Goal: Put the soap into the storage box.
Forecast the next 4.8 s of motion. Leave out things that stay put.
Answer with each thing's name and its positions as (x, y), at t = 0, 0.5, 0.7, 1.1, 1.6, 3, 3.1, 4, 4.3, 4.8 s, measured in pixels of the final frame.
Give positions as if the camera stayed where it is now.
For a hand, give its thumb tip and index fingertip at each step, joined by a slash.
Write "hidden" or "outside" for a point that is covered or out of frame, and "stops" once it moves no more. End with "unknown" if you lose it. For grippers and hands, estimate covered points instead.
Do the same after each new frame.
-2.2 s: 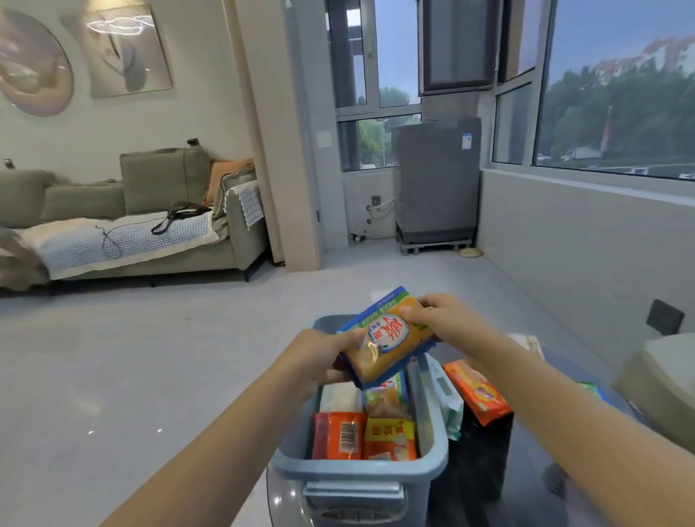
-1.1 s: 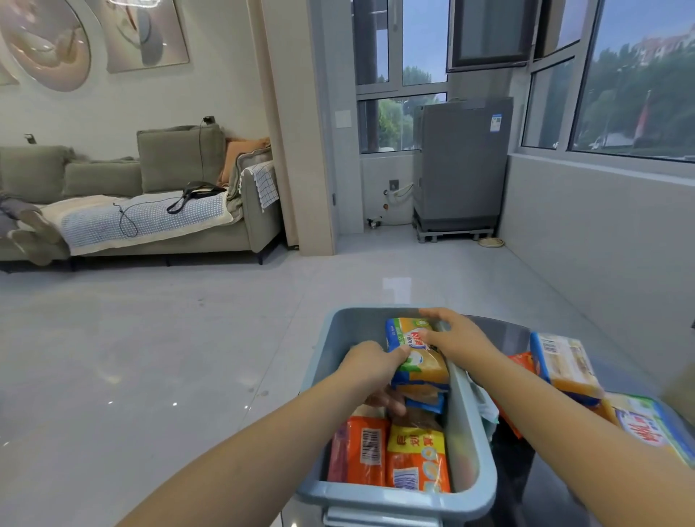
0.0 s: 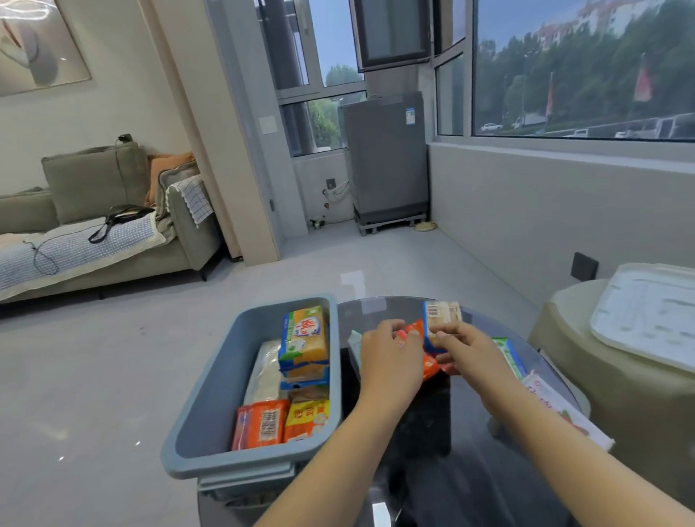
pale green and white soap pack: (355, 348) (364, 353) (371, 355) (384, 358) (458, 364) (484, 387) (450, 365) (257, 337) (248, 349) (260, 354)
pink rose soap pack: (565, 409) (565, 409) (565, 409) (565, 409) (565, 409) (458, 431) (448, 433) (192, 356) (166, 365) (173, 363)
left hand: (410, 325)/(404, 314) (376, 357)/(367, 349) (378, 361)/(365, 346) (382, 360)/(382, 346) (442, 363)/(424, 340) (466, 358)/(439, 326) (435, 332)/(410, 301) (182, 335)/(166, 325) (156, 348)/(157, 339) (166, 342)/(165, 333)
right hand: (436, 333)/(427, 327) (407, 355)/(396, 349) (395, 359)/(382, 355) (393, 358)/(385, 365) (464, 347)/(455, 344) (480, 354)/(471, 355) (451, 333)/(440, 343) (251, 326)/(270, 330) (250, 333)/(260, 327) (255, 341)/(270, 331)

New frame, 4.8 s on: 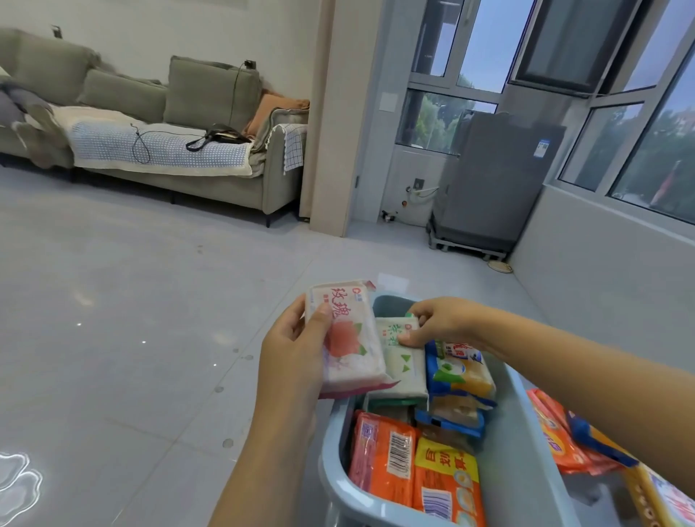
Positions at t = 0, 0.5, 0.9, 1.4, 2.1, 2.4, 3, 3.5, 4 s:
pale green and white soap pack: (400, 358) (399, 357) (397, 356) (393, 392) stops
pink rose soap pack: (345, 337) (349, 337) (348, 338) (365, 344) (394, 343) (396, 344) (396, 335) stops
left hand: (326, 302)/(329, 291) (328, 304)/(333, 293) (328, 306)/(329, 296) (344, 306)/(350, 293) (370, 327)/(365, 295) (371, 332)/(377, 302) (376, 339)/(374, 307) (415, 349)/(421, 321) (675, 438)/outside
right hand: (393, 337)/(404, 331) (391, 376)/(387, 322) (386, 373)/(391, 318) (390, 315)/(377, 307) (395, 322)/(411, 322) (396, 365)/(397, 318) (394, 354)/(395, 314) (471, 361)/(456, 324) outside/(693, 438)

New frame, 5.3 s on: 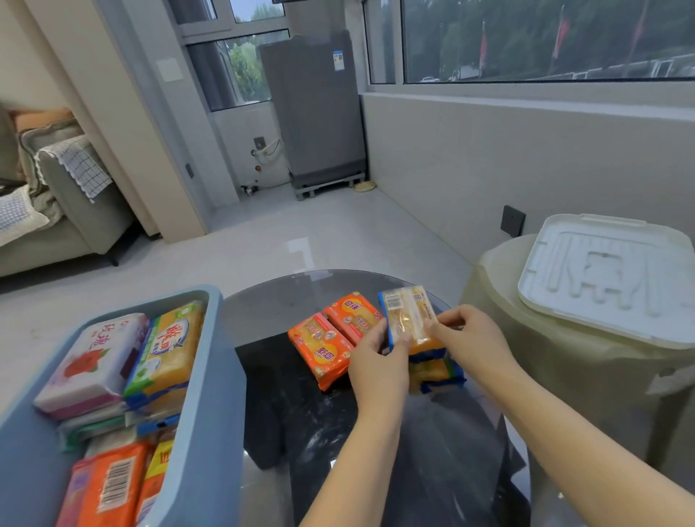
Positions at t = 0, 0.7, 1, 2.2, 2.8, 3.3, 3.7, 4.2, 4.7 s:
yellow soap bar with blue edge and barcode: (410, 321) (421, 325) (393, 303) (131, 436) (175, 438) (143, 455) (137, 457) stops
yellow soap bar in blue-green wrapper: (437, 372) (441, 381) (410, 380) hidden hidden hidden hidden hidden hidden
left hand: (407, 331)/(397, 308) (417, 331)/(414, 317) (387, 310)/(379, 282) (76, 432)/(100, 403) (149, 417)/(152, 420) (137, 391)/(106, 453) (201, 356)/(199, 311) (306, 344)/(301, 322) (316, 350)/(305, 335)
right hand: (426, 320)/(430, 322) (432, 323)/(421, 323) (404, 304)/(394, 291) (94, 429)/(137, 368) (151, 411)/(168, 364) (143, 416)/(138, 378) (241, 344)/(225, 328) (338, 352)/(328, 343) (331, 348)/(333, 327)

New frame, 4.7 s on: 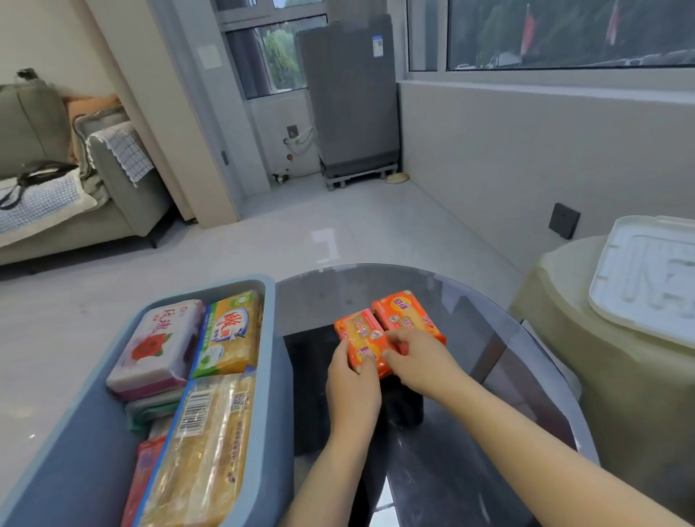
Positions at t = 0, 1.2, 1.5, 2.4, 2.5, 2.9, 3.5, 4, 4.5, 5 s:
orange soap pack: (365, 341) (402, 301) (408, 305) (418, 310) (400, 308) (215, 324) (142, 403) (146, 428) (172, 425) (369, 320)
orange soap pack: (408, 316) (408, 316) (429, 337) (443, 396) (423, 422) outside outside hidden hidden hidden
blue plastic storage box: (168, 418) (168, 418) (168, 418) (168, 418) (168, 418) (168, 418) (168, 418) (168, 418) (168, 418) (185, 459)
left hand: (367, 347)/(353, 330) (401, 308)/(387, 294) (410, 312)/(393, 301) (407, 329)/(378, 294) (380, 331)/(352, 290) (99, 395)/(101, 330) (59, 436)/(65, 408) (79, 452)/(86, 436) (96, 432)/(88, 433) (77, 423)/(72, 394)
right hand: (382, 346)/(382, 324) (427, 309)/(421, 299) (434, 304)/(426, 298) (435, 316)/(441, 301) (419, 321)/(435, 308) (158, 376)/(193, 347) (81, 442)/(140, 389) (97, 455)/(143, 425) (122, 444)/(176, 420) (114, 491)/(111, 497)

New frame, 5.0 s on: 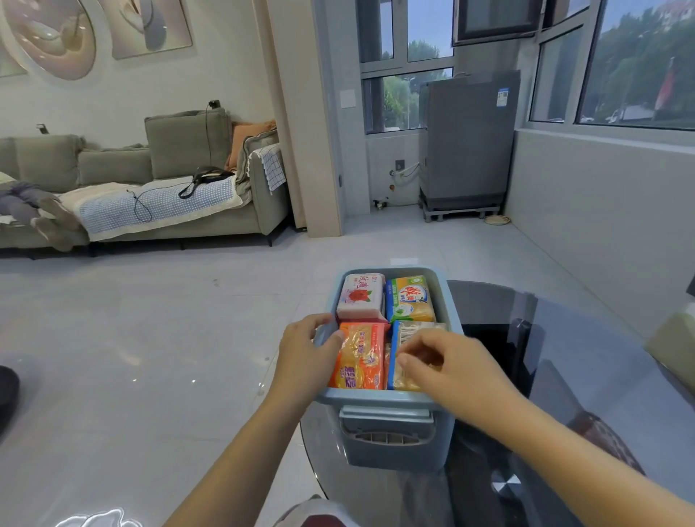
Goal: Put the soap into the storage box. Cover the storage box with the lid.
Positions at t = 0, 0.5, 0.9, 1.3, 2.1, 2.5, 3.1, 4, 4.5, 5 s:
blue plastic storage box: (389, 369) (450, 361) (468, 345) (471, 338) (483, 323) (486, 325) stops
white box lid with grey handle: outside outside outside outside outside outside outside outside outside (618, 189)
left hand: (343, 322)/(330, 308) (432, 344)/(378, 316) (496, 341)/(419, 315) (393, 294)/(357, 286) (402, 304)/(386, 307) (404, 303)/(384, 301) (671, 290)/(673, 279) outside outside (627, 190)/(593, 164)
right hand: (391, 355)/(394, 356) (508, 333)/(517, 308) (531, 343)/(579, 318) (555, 327)/(573, 294) (571, 285)/(562, 265) (581, 288)/(571, 274) outside outside outside outside

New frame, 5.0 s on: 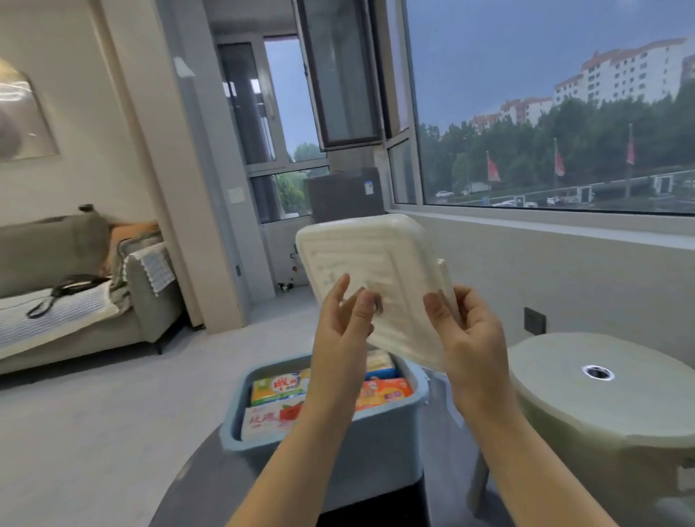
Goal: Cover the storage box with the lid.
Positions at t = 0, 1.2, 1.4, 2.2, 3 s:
white box lid with grey handle: (375, 288) (323, 382) (322, 385) stops
left hand: (372, 292)/(355, 269) (239, 392)/(233, 389) (237, 395)/(233, 392) (240, 398)/(220, 396) (237, 403)/(239, 406)
right hand: (430, 292)/(427, 293) (402, 356)/(400, 364) (404, 357)/(402, 368) (400, 359)/(409, 372) (403, 359)/(393, 350)

